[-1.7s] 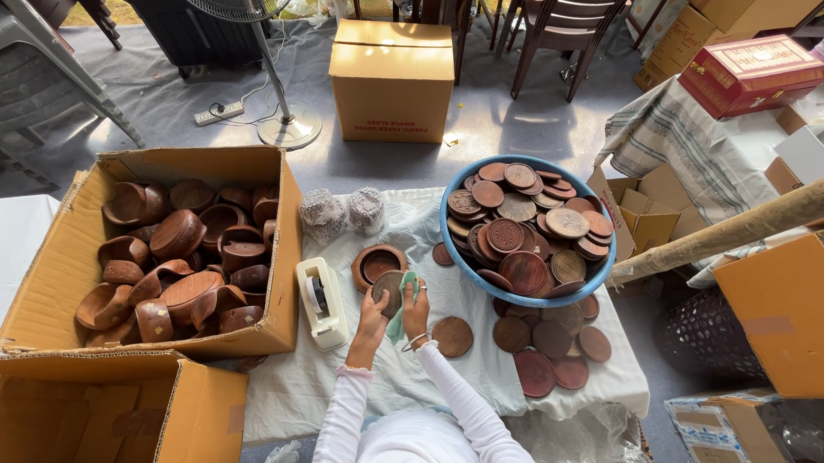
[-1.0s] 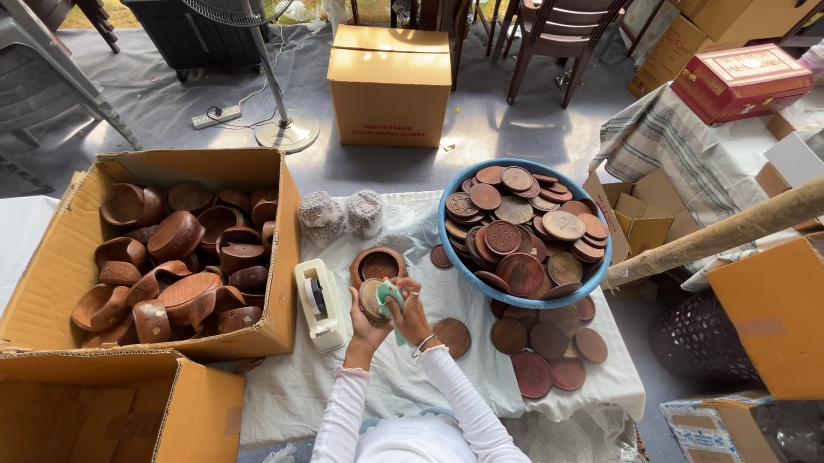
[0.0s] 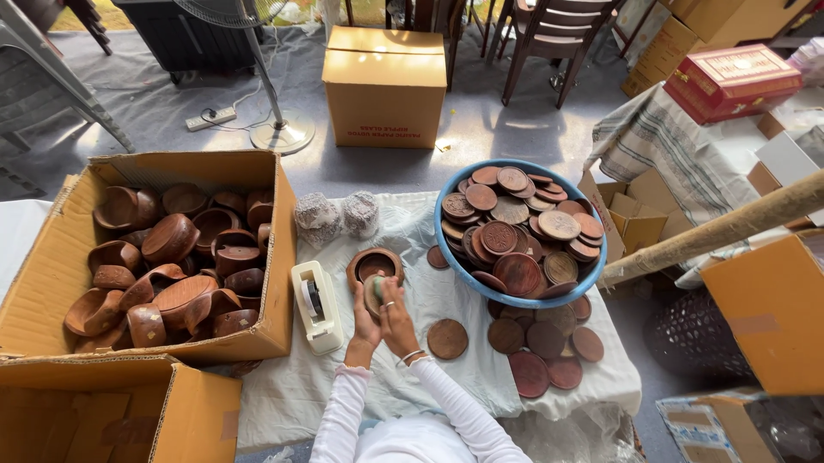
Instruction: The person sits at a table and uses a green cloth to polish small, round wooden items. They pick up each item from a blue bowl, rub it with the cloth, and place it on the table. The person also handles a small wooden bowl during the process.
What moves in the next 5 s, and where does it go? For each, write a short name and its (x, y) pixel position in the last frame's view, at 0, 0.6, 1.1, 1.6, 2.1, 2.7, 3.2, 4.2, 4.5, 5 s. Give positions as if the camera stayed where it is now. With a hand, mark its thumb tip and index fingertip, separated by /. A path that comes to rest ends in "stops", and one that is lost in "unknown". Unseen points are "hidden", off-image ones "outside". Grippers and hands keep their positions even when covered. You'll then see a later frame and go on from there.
green cloth: (377, 288) (366, 296) (368, 286) (393, 279) (385, 291) (384, 297) (380, 299) (398, 293) (389, 309) (383, 303)
right hand: (387, 304)/(387, 278) (363, 323)/(374, 288) (364, 320)/(363, 285) (383, 295)/(399, 265) (396, 302)/(383, 287) (398, 307)/(382, 295) (384, 311)/(374, 298) (396, 295)/(403, 280) (377, 316)/(381, 300) (387, 315)/(378, 302)

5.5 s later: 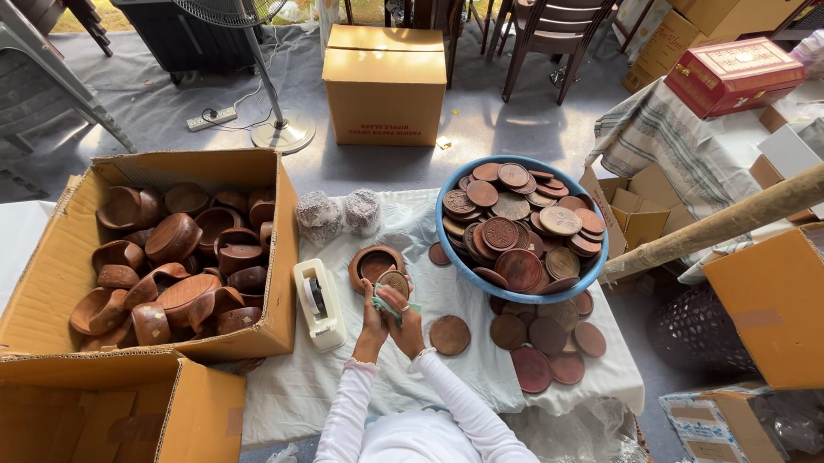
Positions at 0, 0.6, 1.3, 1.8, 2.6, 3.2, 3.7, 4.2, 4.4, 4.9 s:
green cloth: (388, 306) (414, 296) (404, 304) (398, 309) (401, 287) (392, 291) (381, 282) (378, 271) (390, 274) (389, 276)
round brown wooden coaster: (393, 287) (399, 285) (391, 299) (385, 309) (391, 302) hidden hidden (380, 289) stops
left hand: (361, 279)/(394, 266) (370, 281)/(399, 270) (366, 294)/(399, 286) (369, 299)/(394, 292) (378, 297)/(397, 288) (375, 293)/(398, 288) (370, 288)/(388, 282) (354, 288)/(383, 272) (351, 291)/(379, 270) (358, 290)/(386, 275)
right hand: (388, 308)/(387, 286) (384, 299)/(378, 281) (382, 309)/(373, 291) (396, 306)/(405, 301) (400, 289)/(400, 275) (389, 296)/(389, 277) (380, 289)/(377, 273) (378, 286)/(373, 273) (394, 279)/(392, 267) (395, 285)/(391, 272)

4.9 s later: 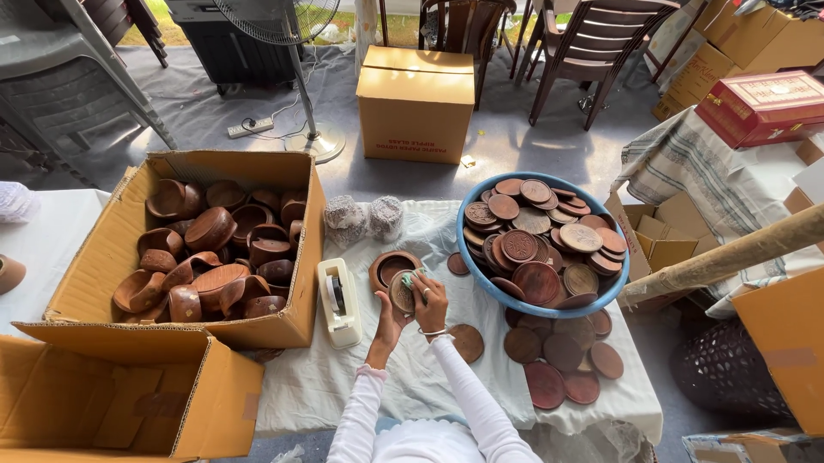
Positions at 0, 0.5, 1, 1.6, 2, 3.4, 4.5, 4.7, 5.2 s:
green cloth: (408, 279) (406, 282) (401, 282) (410, 287) (419, 289) (393, 304) (397, 308) (402, 291) (417, 311)
left hand: (377, 291)/(405, 279) (377, 290)/(406, 279) (403, 299)/(408, 286) (407, 308)/(406, 291) (407, 295)/(402, 285) (406, 311)/(402, 304) (410, 316)/(402, 299) (407, 309)/(400, 297) (398, 292)/(390, 290)
right hand: (413, 288)/(410, 275) (408, 294)/(406, 282) (399, 296)/(394, 284) (412, 294)/(402, 281) (423, 287)/(426, 271) (397, 297)/(391, 290) (404, 301)/(396, 289) (405, 292)/(398, 281) (421, 295)/(420, 287)

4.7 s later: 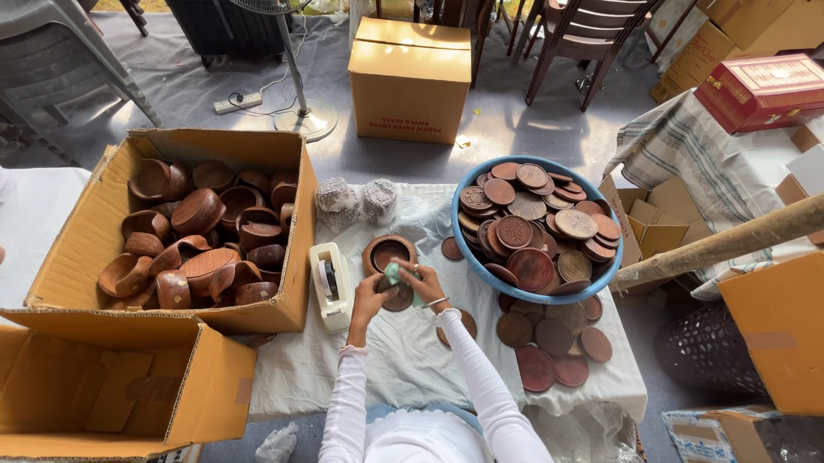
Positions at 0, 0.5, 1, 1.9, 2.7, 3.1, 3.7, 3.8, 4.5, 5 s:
green cloth: (393, 273) (408, 293) (404, 273) (386, 288) (407, 272) (383, 286) (413, 275) (414, 280) (422, 301) (421, 305)
round brown wooden coaster: (388, 280) (389, 279) (385, 275) (402, 273) (396, 284) (397, 281) (398, 278) (400, 279) (408, 289) (387, 272)
left hand: (398, 290)/(391, 278) (389, 273)/(381, 271) (397, 282)/(393, 271) (390, 284)/(401, 278) (382, 277)/(403, 272) (384, 282)/(402, 275) (384, 277)/(398, 270) (394, 279)/(399, 267) (412, 305)/(422, 286) (392, 280)/(395, 265)
right hand: (395, 274)/(388, 262) (412, 276)/(411, 268) (401, 269)/(395, 257) (393, 287)/(393, 267) (407, 275)/(407, 255) (387, 288)/(378, 267) (415, 276)/(415, 269) (416, 279)/(410, 277) (432, 278)/(406, 275) (434, 279)/(422, 275)

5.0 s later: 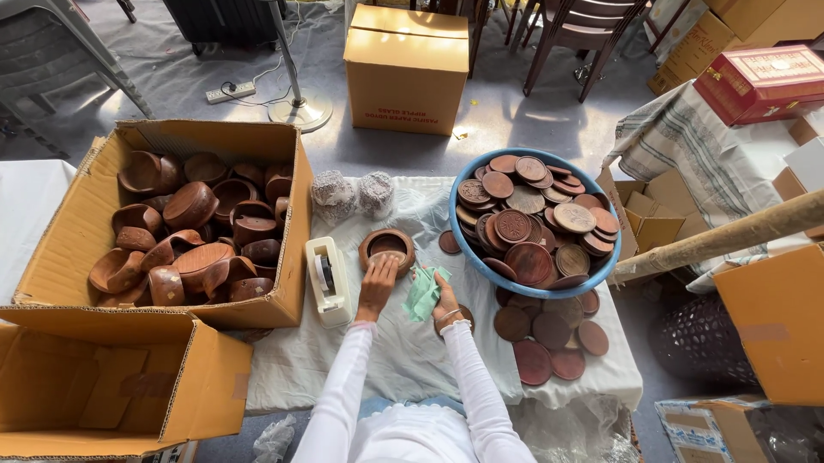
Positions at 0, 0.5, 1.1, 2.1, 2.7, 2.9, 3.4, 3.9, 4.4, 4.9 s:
green cloth: (421, 295) (466, 313) (447, 312) (419, 283) (437, 321) (426, 285) (507, 237) (521, 237) (511, 217) (570, 225)
carved brown wooden coaster: (461, 319) (461, 319) (447, 331) (398, 295) (408, 321) (410, 327) (423, 306) stops
left hand: (393, 270)/(395, 255) (389, 270)/(393, 265) (393, 288)/(393, 257) (367, 284)/(401, 278) (384, 296)/(405, 307) (412, 312)/(416, 317) (426, 318)/(408, 291) (423, 318)/(410, 287) (421, 326)/(411, 294) (420, 326)/(409, 295)
right hand: (434, 269)/(422, 265) (463, 306)/(465, 302) (436, 327)/(466, 293) (408, 286)/(435, 262) (393, 310)/(391, 284) (421, 284)/(426, 282) (483, 232)/(496, 204) (501, 241)/(509, 209) (517, 212)/(519, 209) (580, 229)/(585, 203)

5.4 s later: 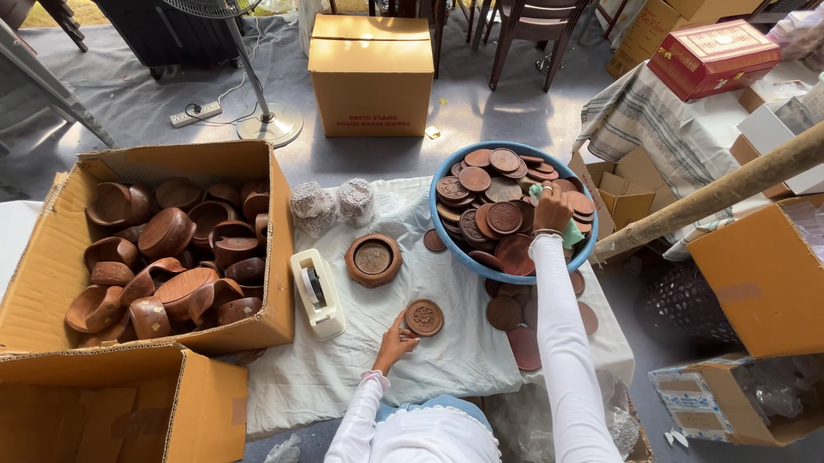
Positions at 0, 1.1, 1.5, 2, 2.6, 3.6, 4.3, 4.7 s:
green cloth: (561, 223) (389, 294) (379, 321) (355, 321) (380, 306) (359, 304) (363, 291) (390, 280)
left hand: (417, 338)/(402, 306) (342, 304)/(376, 285) (341, 305)/(370, 284) (343, 300)/(376, 285) (347, 298)/(376, 286) (360, 304)/(376, 291) (351, 303)/(380, 291) (387, 317)/(389, 303)
right hand: (543, 190)/(544, 187) (390, 304)/(396, 282) (358, 335)/(347, 319) (360, 328)/(353, 299) (382, 312)/(386, 293) (364, 317)/(354, 296) (366, 303)/(360, 283) (397, 286)/(392, 273)

